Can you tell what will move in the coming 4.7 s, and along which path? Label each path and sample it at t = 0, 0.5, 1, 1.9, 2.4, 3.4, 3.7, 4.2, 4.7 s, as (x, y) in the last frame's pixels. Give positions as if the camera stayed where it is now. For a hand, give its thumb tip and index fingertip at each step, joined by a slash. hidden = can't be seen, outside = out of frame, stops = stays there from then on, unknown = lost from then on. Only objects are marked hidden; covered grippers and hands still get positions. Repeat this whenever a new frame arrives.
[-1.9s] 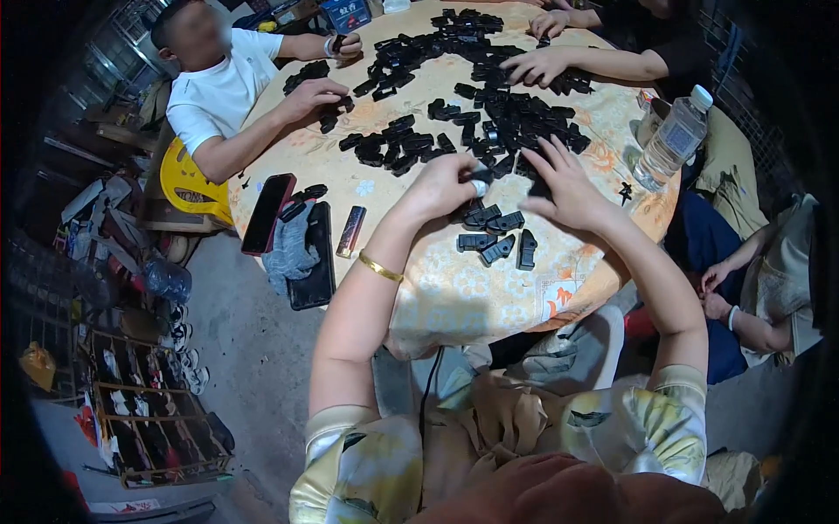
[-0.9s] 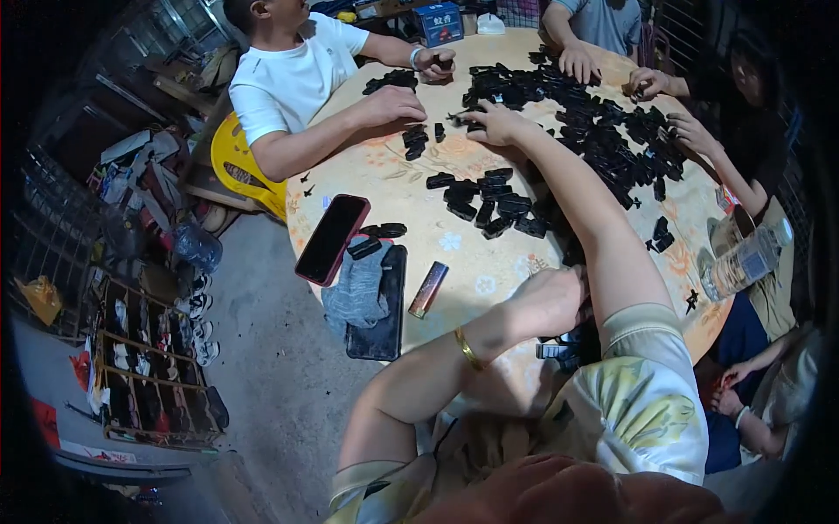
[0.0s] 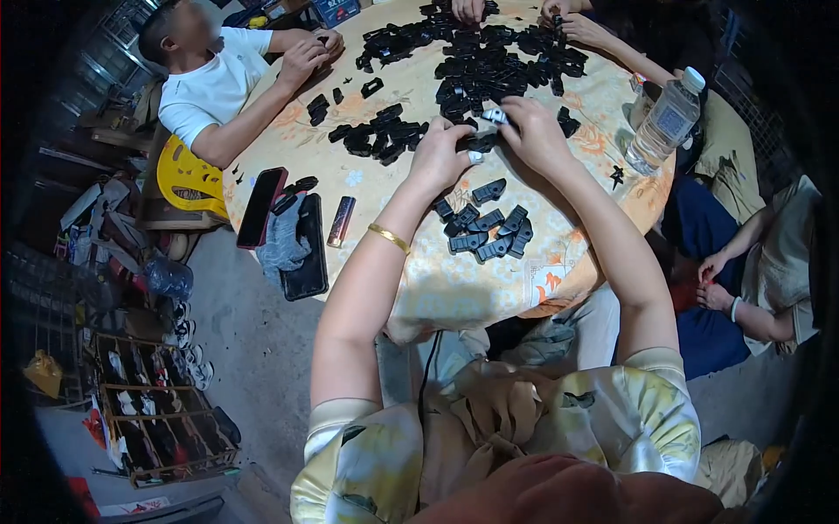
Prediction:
black plastic buckle piece: (475, 141) (478, 128) (472, 123) (465, 145) hidden hidden hidden hidden hidden
black plastic buckle piece: hidden hidden hidden (512, 135) (494, 131) (481, 132) (477, 133) (481, 135) (494, 178)
left hand: (471, 155)/(469, 132) (477, 143)/(472, 133) (475, 143)/(474, 121) (473, 159)/(471, 142) (461, 153)/(456, 133) (475, 142)/(462, 110) (472, 145)/(461, 114) (471, 135)/(450, 109) (487, 169)/(486, 144)
right hand: (501, 126)/(503, 110) (506, 118)/(498, 97) (490, 138)/(484, 111) (537, 89)/(535, 76) (500, 139)/(501, 126) (496, 125)/(481, 131) (492, 126)/(480, 134) (484, 150)/(473, 134) (537, 112)/(528, 93)

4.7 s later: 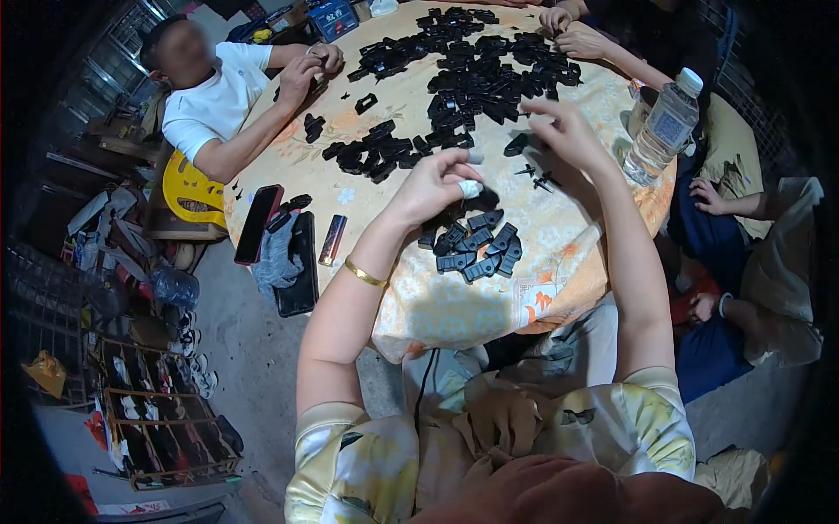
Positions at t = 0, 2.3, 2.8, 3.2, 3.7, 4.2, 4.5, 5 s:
black plastic buckle piece: hidden hidden (406, 135) (448, 140) (447, 136) (443, 138) (457, 141) (483, 190)
left hand: (476, 186)/(477, 159) (401, 160)/(398, 154) (410, 146)/(408, 129) (431, 143)/(443, 131) (441, 153)/(450, 138) (450, 146)/(448, 131) (449, 149)/(446, 130) (425, 164)/(421, 156)
right hand: (529, 124)/(520, 105) (454, 108)/(435, 101) (459, 101)/(454, 95) (470, 135)/(462, 99) (465, 148)/(457, 123) (460, 157)/(455, 131) (472, 156)/(467, 132) (484, 112)/(487, 106)

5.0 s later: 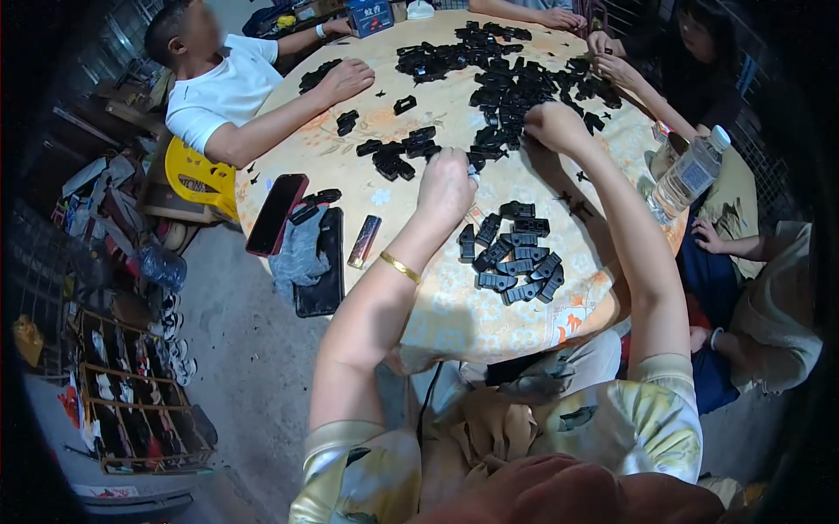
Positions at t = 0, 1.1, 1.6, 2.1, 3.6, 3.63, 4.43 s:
black plastic buckle piece: (473, 162) (474, 169) (479, 172) (467, 166) (509, 170) (508, 169) (519, 178)
left hand: (463, 177)/(460, 168) (484, 180)/(477, 167) (485, 181)/(474, 161) (478, 173)/(463, 160) (504, 181)/(504, 163) (505, 182)/(505, 164) (517, 182)/(501, 147)
right hand: (523, 134)/(526, 129) (526, 131)/(524, 131) (495, 111)/(489, 100) (413, 119)/(414, 117) (526, 184)/(526, 144) (526, 184)/(527, 145) (521, 195)/(522, 164)

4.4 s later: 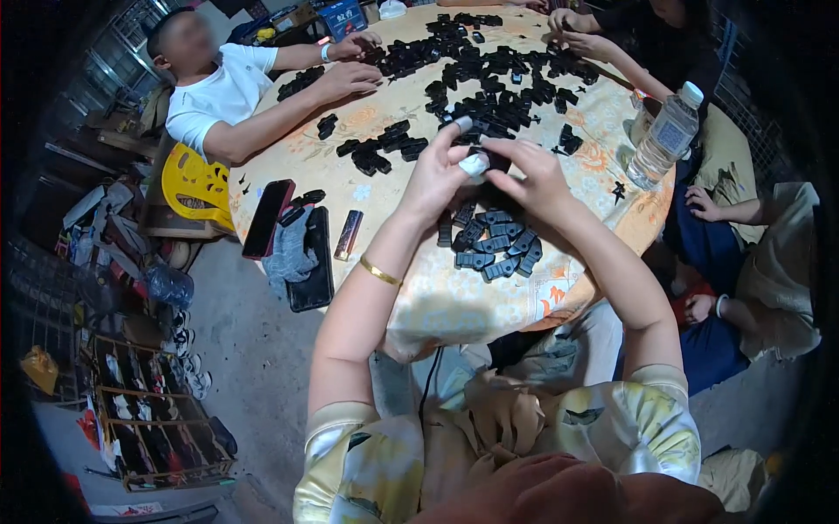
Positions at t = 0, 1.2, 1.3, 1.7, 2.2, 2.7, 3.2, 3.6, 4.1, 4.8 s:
heap of black plastic pieces: (488, 85) (453, 67) (453, 70) (442, 70) (429, 102) (481, 111) (451, 117) (503, 91) (507, 97) (507, 97)
left hand: (485, 161)/(469, 131) (464, 154)/(431, 125) (471, 166)/(436, 131) (480, 171)/(447, 143) (466, 143)/(435, 112) (497, 147)/(473, 114) (490, 148)/(484, 123) (463, 105)/(454, 99) (446, 155)/(446, 128) (435, 126)/(441, 118)
right hand: (492, 174)/(488, 143) (456, 50)/(468, 39) (454, 51)/(466, 39) (436, 39)/(452, 27) (416, 82)/(416, 83) (466, 45)/(478, 32) (409, 114)/(410, 116) (497, 114)/(501, 101) (499, 152)/(501, 131) (508, 143)/(503, 136)

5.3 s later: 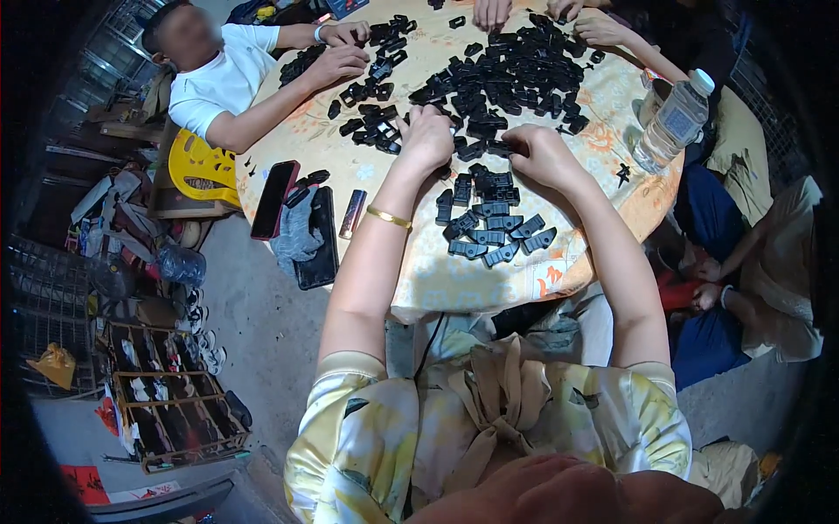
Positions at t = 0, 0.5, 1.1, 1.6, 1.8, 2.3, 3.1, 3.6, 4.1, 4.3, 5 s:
black plastic buckle piece: (503, 148) (497, 124) (477, 143) (490, 135) (526, 194) hidden hidden hidden hidden hidden hidden
black plastic buckle piece: hidden hidden hidden hidden hidden (486, 141) (481, 127) (511, 184) hidden hidden hidden
black plastic buckle piece: hidden hidden hidden hidden hidden hidden hidden hidden (484, 133) (485, 121) (468, 127)
black plastic buckle frame: hidden hidden hidden hidden hidden hidden hidden hidden (417, 141) (457, 132) (460, 126)
left hand: (445, 135)/(450, 126) (493, 140)/(488, 115) (471, 117)/(484, 132) (485, 143)/(492, 127) (520, 196)/(540, 179) (423, 152)/(415, 138) (485, 137)/(479, 112) (501, 193)/(514, 159) (428, 153)/(412, 145) (451, 128)/(461, 113) (479, 128)/(472, 106)
right hand: (519, 153)/(506, 138) (511, 126)/(509, 102) (503, 149)/(491, 132) (506, 144)/(496, 113) (514, 127)/(505, 106) (497, 148)/(493, 133) (495, 142)/(494, 124) (479, 149)/(469, 131) (487, 147)/(492, 136) (495, 130)/(496, 121) (486, 146)/(481, 113)

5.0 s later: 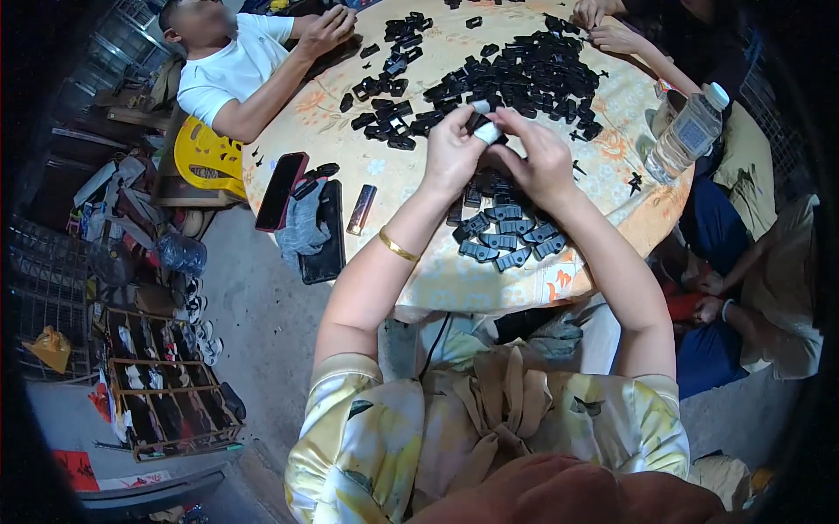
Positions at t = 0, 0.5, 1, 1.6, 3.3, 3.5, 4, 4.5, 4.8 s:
black plastic buckle piece: (485, 126) (524, 205) hidden hidden hidden hidden hidden hidden hidden
black plastic buckle piece: hidden hidden (491, 126) (485, 128) (543, 210) hidden hidden hidden hidden
black plastic buckle piece: hidden (461, 158) (461, 158) (461, 158) (461, 158) (461, 158) (486, 131) (480, 121) (480, 119)
left hand: (496, 128)/(489, 105) (525, 216)/(542, 191) (434, 128)/(434, 114) (471, 114)/(483, 126) (526, 203)/(543, 186) (523, 205)/(533, 185) (413, 127)/(401, 119) (468, 138)/(464, 117) (487, 126)/(484, 109)
right hand: (501, 146)/(499, 113) (489, 148)/(479, 131) (502, 137)/(497, 121) (505, 141)/(492, 129) (496, 129)/(494, 114) (470, 155)/(468, 136) (483, 145)/(492, 132) (490, 130)/(484, 98) (493, 138)/(487, 101)

